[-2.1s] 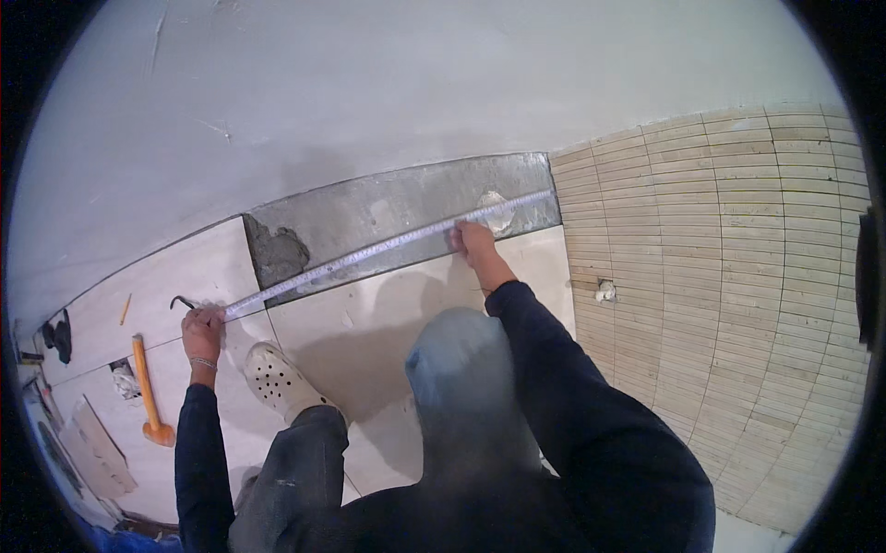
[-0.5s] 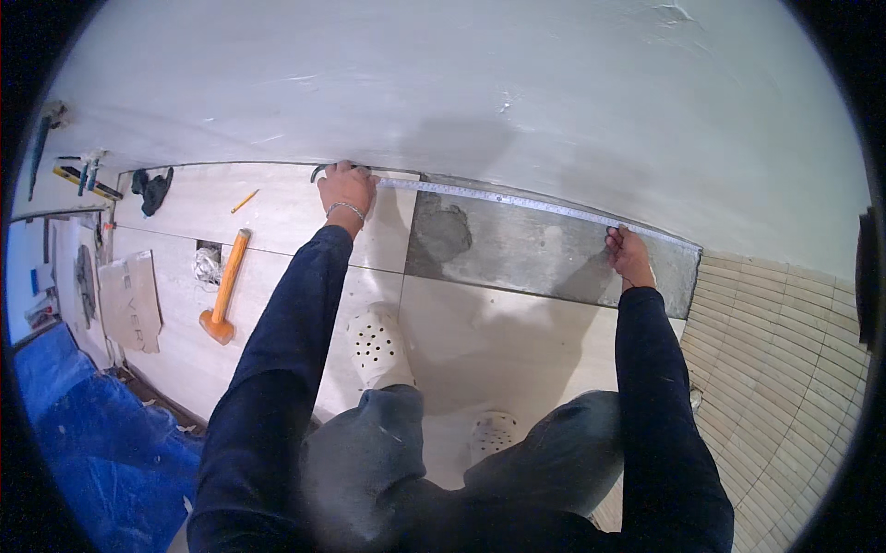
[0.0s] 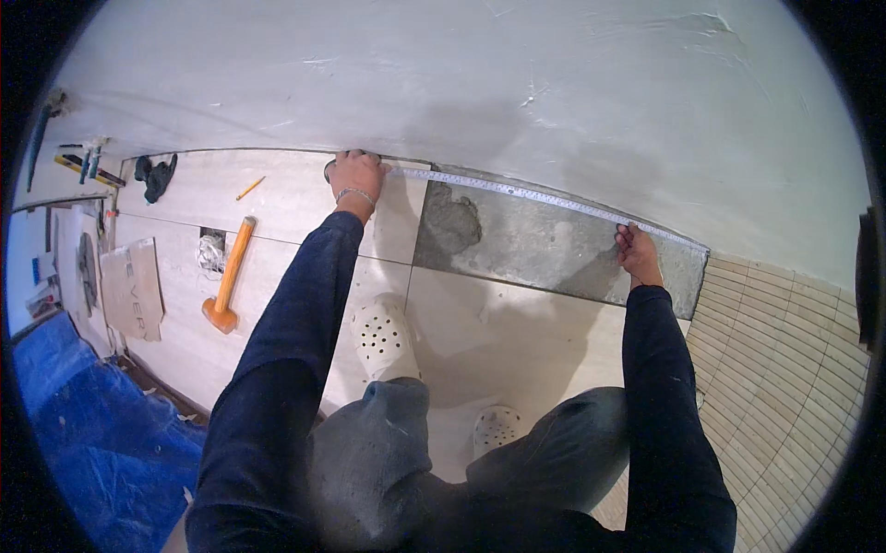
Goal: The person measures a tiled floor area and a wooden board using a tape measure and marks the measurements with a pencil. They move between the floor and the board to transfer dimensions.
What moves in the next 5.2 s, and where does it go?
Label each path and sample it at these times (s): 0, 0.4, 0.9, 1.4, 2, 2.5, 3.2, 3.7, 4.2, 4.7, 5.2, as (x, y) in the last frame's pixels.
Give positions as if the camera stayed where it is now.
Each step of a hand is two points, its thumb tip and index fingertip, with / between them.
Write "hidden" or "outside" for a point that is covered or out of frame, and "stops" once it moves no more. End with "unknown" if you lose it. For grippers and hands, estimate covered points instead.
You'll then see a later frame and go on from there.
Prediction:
right hand: (632, 221)/(625, 224) (632, 222)/(627, 224) (621, 222)/(614, 225) (618, 217)/(613, 219) (621, 220)/(616, 222) (611, 216)/(605, 215) (611, 218)/(606, 217) (609, 219)/(604, 219) (616, 223)/(609, 227) (615, 221)/(610, 222) (595, 230)/(593, 227)

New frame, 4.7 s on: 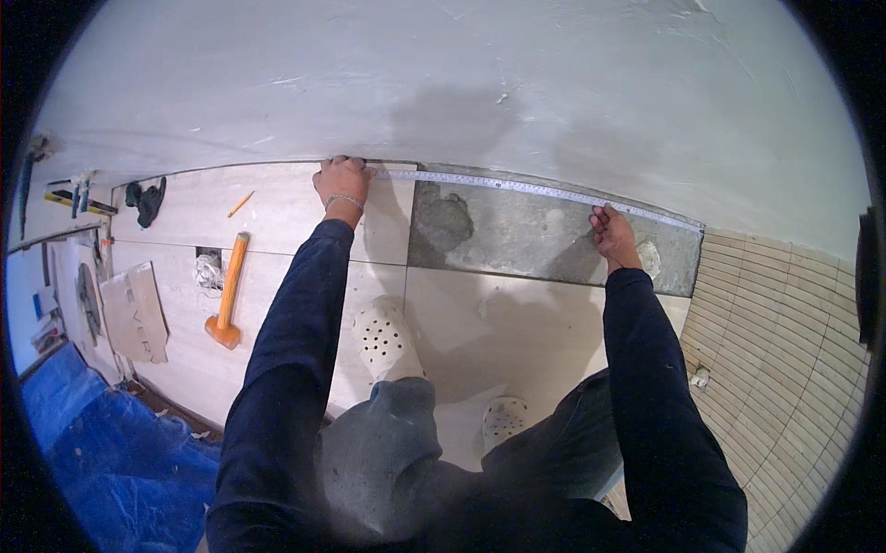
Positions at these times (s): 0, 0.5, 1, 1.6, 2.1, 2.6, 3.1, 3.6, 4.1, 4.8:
black and orange tape measure: (349, 170) (334, 172) (354, 174) (359, 170) (353, 175) (351, 171) (350, 174) (438, 190) (504, 191) (673, 439)
yellow pencil: (241, 203) (241, 203) (241, 203) (241, 203) (241, 203) (241, 203) (241, 203) (247, 201) (240, 219) (689, 309)
left hand: (372, 171)/(361, 169) (357, 172)/(350, 167) (355, 172)/(343, 167) (357, 171)/(346, 163) (357, 173)/(349, 166) (374, 172)/(362, 169) (364, 173)/(357, 172) (245, 207)/(242, 203) (251, 225)/(248, 223) (611, 407)/(644, 276)
right hand: (607, 204)/(602, 206) (587, 215)/(585, 212) (577, 197)/(571, 202) (569, 196)/(569, 196) (587, 216)/(587, 209) (608, 207)/(603, 207) (603, 206)/(597, 207) (607, 204)/(602, 204) (671, 206)/(661, 206) unknown

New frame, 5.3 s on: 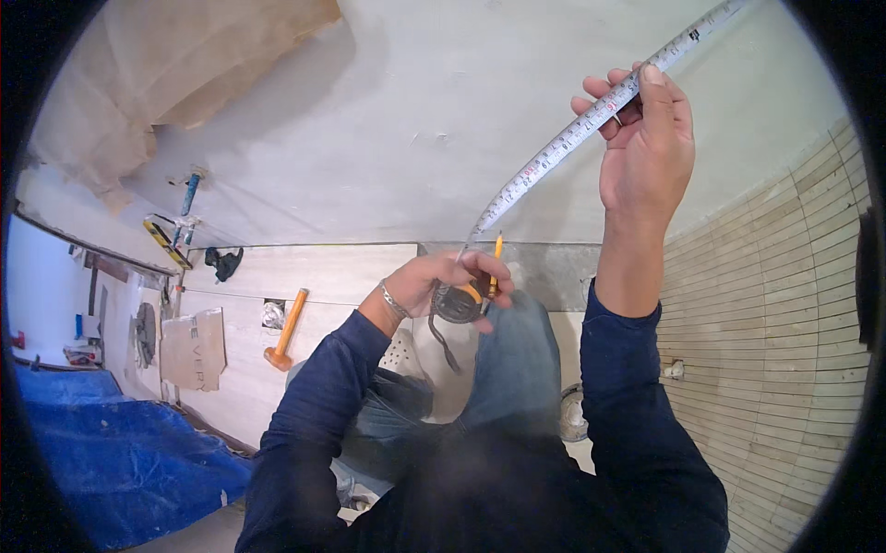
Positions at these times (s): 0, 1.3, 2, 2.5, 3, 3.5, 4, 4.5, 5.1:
black and orange tape measure: (461, 299) (496, 264) (492, 270) (493, 283) (469, 262) (480, 301) (468, 292) (460, 305) (444, 295)
yellow pencil: (496, 263) (467, 224) (478, 227) (488, 242) (444, 224) (510, 242) (507, 296) (490, 302) (473, 295)
left hand: (470, 276)/(507, 278) (511, 288)/(500, 223) (500, 290)/(502, 231) (497, 301)/(510, 247) (485, 286)/(467, 232) (494, 319)/(494, 272) (463, 249)/(481, 288) (480, 326)/(476, 296) (462, 304)/(457, 288)
right hand: (657, 76)/(641, 74) (643, 234)/(623, 230) (517, 293)/(512, 298) (511, 263)/(509, 271) (539, 268)/(538, 269) (510, 234)/(504, 234) (486, 296)/(489, 280) (476, 294)/(476, 309) (460, 299)/(463, 304)

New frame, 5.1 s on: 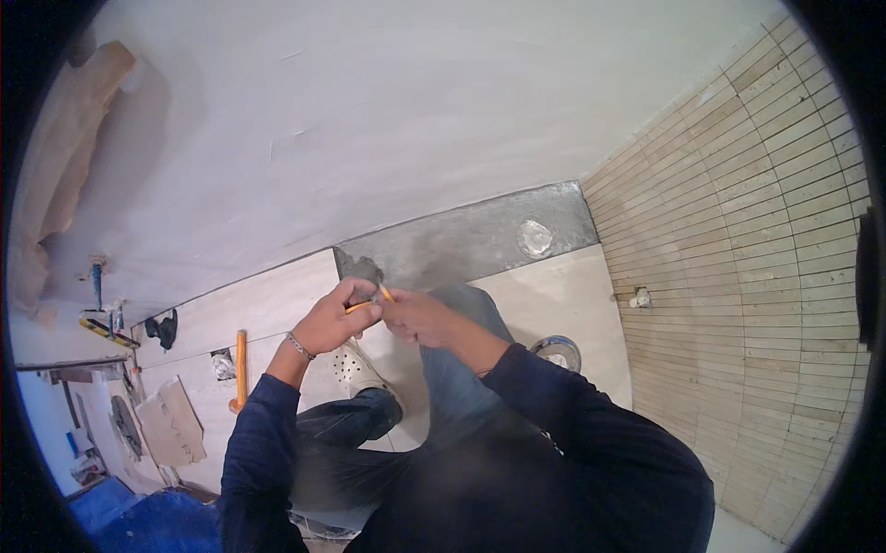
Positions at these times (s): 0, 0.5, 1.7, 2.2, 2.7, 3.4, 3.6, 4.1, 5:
black and orange tape measure: (359, 304) (289, 307) (324, 253) (299, 266) stops
yellow pencil: (388, 296) hidden hidden hidden (471, 221) (471, 216) (448, 224) (387, 246) (368, 259)
left hand: (379, 310)/(372, 291) (300, 309)/(300, 301) (326, 258)/(323, 261) (309, 266)/(306, 266) (308, 268)/(304, 267) (309, 263)/(306, 267) stops
right hand: (377, 303)/(383, 307) (605, 183)/(609, 195) (460, 222)/(465, 230) (459, 215)/(457, 224) (461, 215)/(460, 224) (464, 213)/(464, 221) (468, 212)/(468, 221) (380, 239)/(384, 249) (357, 254)/(358, 251)

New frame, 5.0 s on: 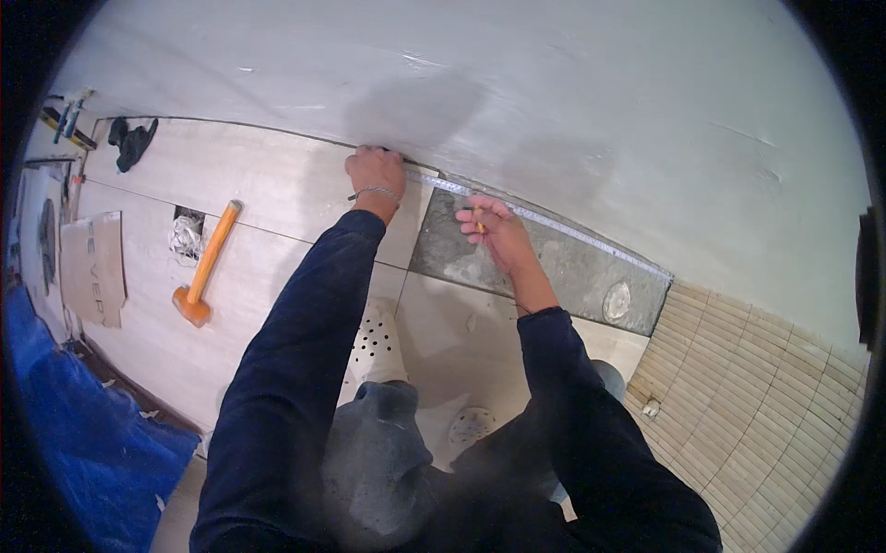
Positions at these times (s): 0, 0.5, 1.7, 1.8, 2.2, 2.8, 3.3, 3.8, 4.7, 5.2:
black and orange tape measure: (381, 162) (381, 164) (382, 163) (381, 164) (382, 164) (382, 164) (380, 162) (372, 168) (353, 238) (351, 238)
yellow pencil: (479, 221) (464, 179) (460, 186) (459, 186) (461, 186) (462, 188) (474, 196) (525, 276) hidden hidden
left hand: (391, 160)/(385, 164) (392, 158)/(384, 166) (391, 160)/(386, 164) (390, 160)/(386, 164) (391, 161)/(387, 165) (391, 161)/(386, 165) (388, 162)/(384, 165) (387, 175)/(376, 172) (366, 247)/(352, 240) (372, 249)/(355, 242)
right hand: (473, 207)/(468, 200) (454, 189)/(454, 190) (453, 188)/(449, 183) (453, 187)/(449, 182) (454, 187)/(451, 182) (453, 186)/(449, 182) (478, 197)/(476, 199) (529, 246)/(517, 261) (493, 284)/(487, 283) (495, 283)/(489, 280)

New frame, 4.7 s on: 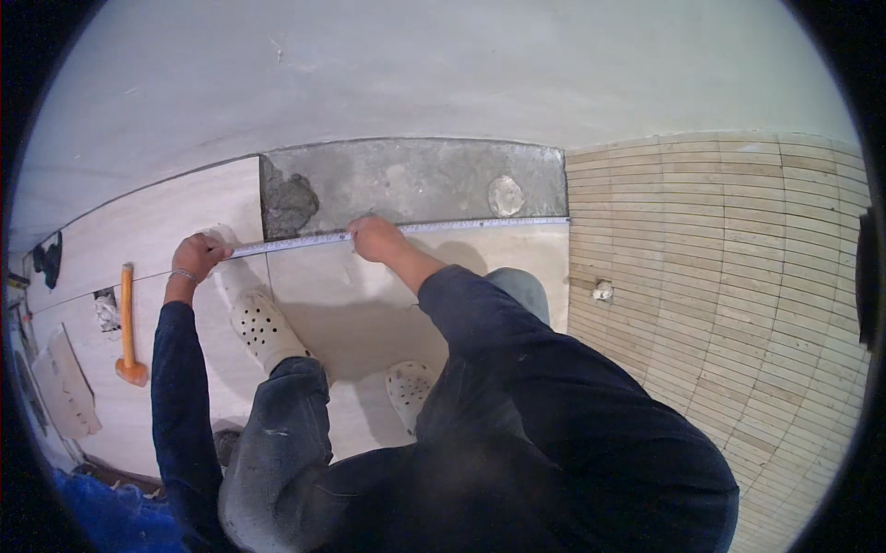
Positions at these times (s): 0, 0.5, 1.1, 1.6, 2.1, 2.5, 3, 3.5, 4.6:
yellow pencil: hidden hidden hidden hidden hidden hidden (345, 198) (299, 247) (279, 247)
right hand: (355, 235)/(352, 237) (357, 234)/(353, 234) (359, 233)/(357, 234) (359, 233)/(359, 233) (359, 234)/(359, 233) (360, 233)/(361, 232) (327, 202)/(332, 202) (280, 242)/(294, 258) (273, 248)/(277, 247)

